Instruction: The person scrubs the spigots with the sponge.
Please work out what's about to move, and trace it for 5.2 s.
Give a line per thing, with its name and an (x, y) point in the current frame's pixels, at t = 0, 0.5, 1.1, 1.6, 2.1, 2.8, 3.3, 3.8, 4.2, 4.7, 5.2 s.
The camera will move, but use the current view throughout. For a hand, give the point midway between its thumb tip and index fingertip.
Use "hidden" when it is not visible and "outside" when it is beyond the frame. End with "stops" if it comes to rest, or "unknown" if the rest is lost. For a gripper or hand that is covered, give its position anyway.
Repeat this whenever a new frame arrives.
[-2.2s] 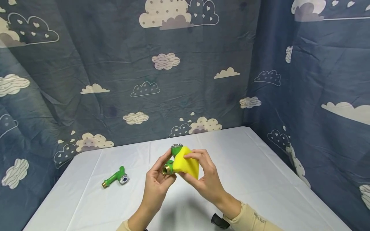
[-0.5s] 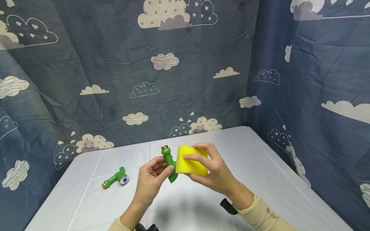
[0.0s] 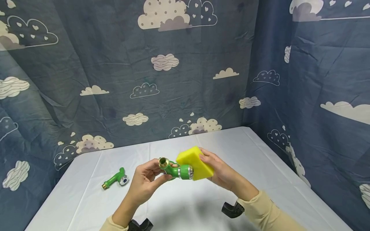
yellow sponge: (195, 162) (192, 156) (192, 152) (192, 157) (194, 157) (220, 149) (226, 152) stops
green spigot: (175, 170) (170, 162) (168, 164) (171, 167) (172, 165) (185, 150) (201, 150) (206, 150) stops
left hand: (177, 170) (176, 162) (173, 163) (174, 165) (177, 163) (188, 147) (204, 148) (210, 149) (210, 150) (210, 153) (211, 154)
right hand: (198, 155) (195, 157) (195, 155) (196, 154) (196, 156) (223, 144) (230, 146) stops

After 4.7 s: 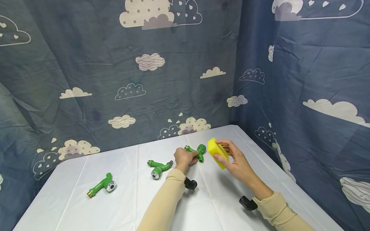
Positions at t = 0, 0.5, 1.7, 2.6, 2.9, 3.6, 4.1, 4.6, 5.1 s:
green spigot with chrome nozzle: (160, 168) (160, 168) (160, 168) (160, 168) (160, 168) (160, 168) (159, 168) (161, 167) (163, 151)
left hand: (200, 152) (201, 154) (188, 145) (169, 151) (163, 152) (165, 160) (163, 164) (164, 164) (168, 153)

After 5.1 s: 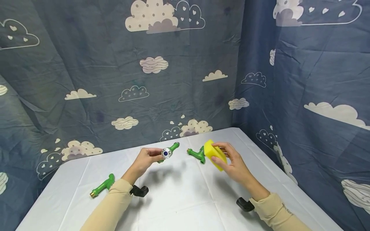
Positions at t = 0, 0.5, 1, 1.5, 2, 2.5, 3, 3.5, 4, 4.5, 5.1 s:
yellow sponge: (214, 155) (205, 157) (186, 175) (192, 167) (180, 176) (178, 162) (171, 171) (178, 157) (171, 167) (180, 154) (178, 157)
green spigot with chrome nozzle: (168, 152) (177, 159) (174, 178) (177, 181) (168, 187) (164, 178) (157, 183) (164, 177) (151, 175) (158, 168) (159, 171)
left hand: (171, 154) (181, 163) (186, 178) (183, 183) (180, 182) (172, 179) (170, 175) (169, 178) (163, 170) (163, 169) (166, 171)
right hand: (217, 151) (207, 157) (185, 180) (192, 171) (181, 181) (179, 166) (172, 175) (178, 161) (172, 172) (179, 160) (178, 160)

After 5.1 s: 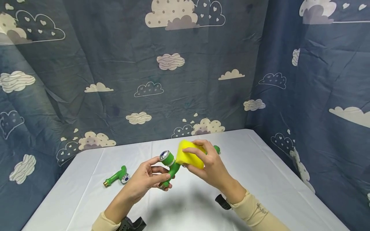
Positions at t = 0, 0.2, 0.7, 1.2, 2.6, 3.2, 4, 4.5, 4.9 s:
yellow sponge: (190, 155) (191, 154) (191, 158) (188, 159) (183, 165) (185, 163) (191, 175) (191, 169) (192, 161)
green spigot with chrome nozzle: (173, 167) (172, 167) (171, 158) (171, 162) (167, 154) (171, 168) (178, 184) (175, 164) (160, 146)
left hand: (177, 168) (177, 168) (171, 156) (172, 159) (168, 156) (174, 162) (177, 184) (169, 163) (156, 152)
right hand: (190, 158) (191, 154) (196, 147) (195, 148) (184, 162) (185, 167) (191, 172) (191, 159) (194, 156)

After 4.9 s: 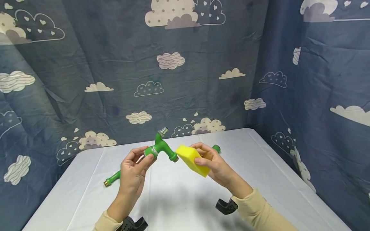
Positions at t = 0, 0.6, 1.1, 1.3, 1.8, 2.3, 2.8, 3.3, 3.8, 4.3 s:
yellow sponge: (193, 160) (190, 155) (189, 158) (190, 156) (189, 158) (194, 155) (191, 153) (188, 158) (196, 151) (201, 150)
green spigot with chrome nozzle: (161, 146) (166, 151) (171, 159) (170, 158) (168, 158) (168, 154) (164, 151) (165, 154) (168, 156) (162, 152)
left hand: (157, 151) (161, 154) (167, 160) (167, 160) (167, 163) (167, 165) (168, 156) (170, 158) (170, 160) (166, 157)
right hand: (195, 156) (191, 156) (191, 156) (192, 155) (191, 155) (198, 147) (194, 156) (191, 160) (199, 147) (207, 141)

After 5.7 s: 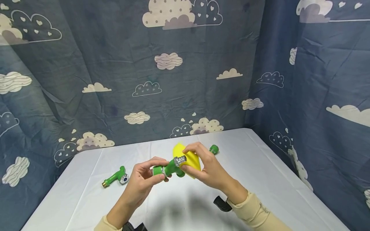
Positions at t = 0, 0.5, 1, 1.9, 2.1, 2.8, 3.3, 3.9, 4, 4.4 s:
yellow sponge: (188, 159) (193, 152) (194, 152) (186, 171) (184, 166) (184, 163) (189, 158) (186, 161) stops
green spigot with chrome nozzle: (171, 167) (167, 161) (171, 168) (162, 165) (157, 154) (168, 170) (173, 168) (166, 165) (167, 165) (175, 181)
left hand: (173, 169) (164, 161) (170, 165) (157, 165) (153, 158) (170, 163) (177, 166) (177, 167) (177, 168) (177, 181)
right hand: (188, 159) (197, 150) (196, 152) (187, 163) (186, 163) (186, 167) (190, 161) (187, 164) stops

